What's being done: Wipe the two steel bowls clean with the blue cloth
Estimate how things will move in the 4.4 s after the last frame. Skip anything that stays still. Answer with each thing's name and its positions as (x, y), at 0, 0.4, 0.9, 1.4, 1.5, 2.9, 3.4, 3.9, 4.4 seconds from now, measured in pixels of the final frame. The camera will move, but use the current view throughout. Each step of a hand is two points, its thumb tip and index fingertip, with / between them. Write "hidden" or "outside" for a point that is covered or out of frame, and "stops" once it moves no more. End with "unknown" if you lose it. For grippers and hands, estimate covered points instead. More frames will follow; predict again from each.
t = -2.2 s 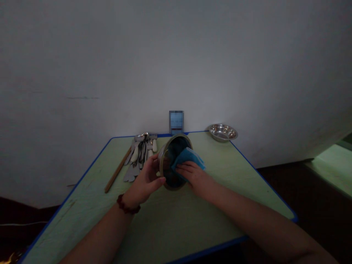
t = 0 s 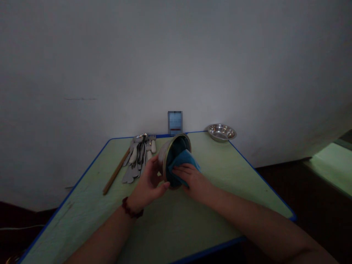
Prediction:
left hand: (170, 181)/(163, 156) (171, 182)/(163, 157) (172, 183)/(163, 156) (172, 184)/(163, 154) (172, 183)/(162, 153) (160, 170)/(162, 159) (163, 173)/(164, 153) (164, 175)/(164, 155) (166, 177)/(164, 155)
right hand: (183, 184)/(170, 172) (181, 185)/(169, 173) (181, 185)/(168, 173) (181, 186)/(169, 172) (181, 185)/(169, 173) (181, 178)/(173, 172) (183, 174)/(175, 169) stops

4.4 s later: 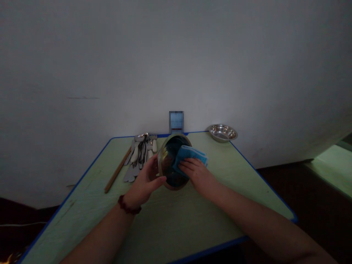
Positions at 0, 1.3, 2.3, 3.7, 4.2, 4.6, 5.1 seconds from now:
blue cloth: (189, 156) (187, 158) (186, 159) (185, 161) (188, 159) (189, 161) (185, 164)
left hand: (167, 176)/(165, 154) (171, 179)/(164, 155) (172, 179)/(163, 153) (161, 164)/(164, 159) unknown
right hand: (185, 173)/(177, 167) (183, 173)/(175, 166) (181, 176)/(174, 168) (180, 179)/(173, 174) (183, 175)/(176, 170) (184, 177)/(176, 172) (186, 182)/(173, 174)

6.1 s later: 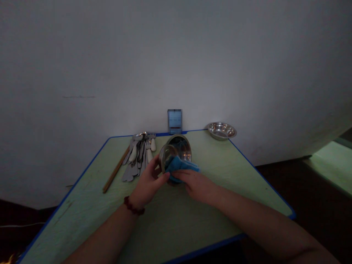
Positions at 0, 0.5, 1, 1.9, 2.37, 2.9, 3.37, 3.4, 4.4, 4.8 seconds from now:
steel bowl: (176, 159) (175, 159) (175, 158) (184, 165) (185, 166) stops
blue cloth: (181, 166) (177, 168) (184, 163) (186, 161) (186, 160) (186, 159) stops
left hand: (171, 172)/(166, 155) (172, 171)/(166, 156) (173, 171)/(165, 154) (182, 180)/(176, 159) (181, 180)/(177, 160) stops
right hand: (187, 184)/(170, 175) (185, 183)/(169, 174) (187, 168)/(178, 157) (188, 165)/(181, 152) (186, 170)/(178, 154) (186, 171)/(176, 155) stops

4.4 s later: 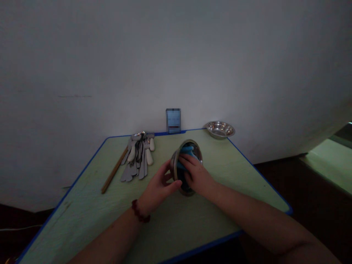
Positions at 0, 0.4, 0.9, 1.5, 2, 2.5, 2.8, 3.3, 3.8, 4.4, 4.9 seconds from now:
left hand: (181, 181)/(178, 161) (181, 180)/(177, 161) (180, 180)/(177, 161) (178, 179)/(175, 160) (177, 178)/(175, 159) (176, 178)/(175, 159) stops

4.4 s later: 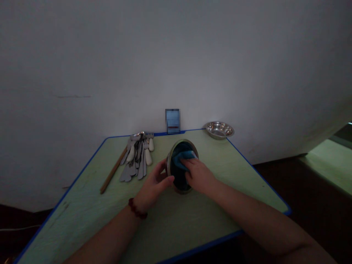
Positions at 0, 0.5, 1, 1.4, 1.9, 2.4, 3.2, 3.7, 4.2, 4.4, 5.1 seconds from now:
blue cloth: (184, 157) (184, 158) (183, 159) (183, 160) (182, 162) (181, 163) stops
right hand: (187, 172)/(179, 159) (187, 173)/(179, 162) (187, 174)/(179, 164) (186, 175)/(178, 167) (186, 177)/(177, 169) (185, 178)/(177, 170) (184, 181)/(176, 173) (184, 182)/(175, 174) (183, 183)/(175, 175) (183, 183)/(174, 175) (183, 183)/(172, 177)

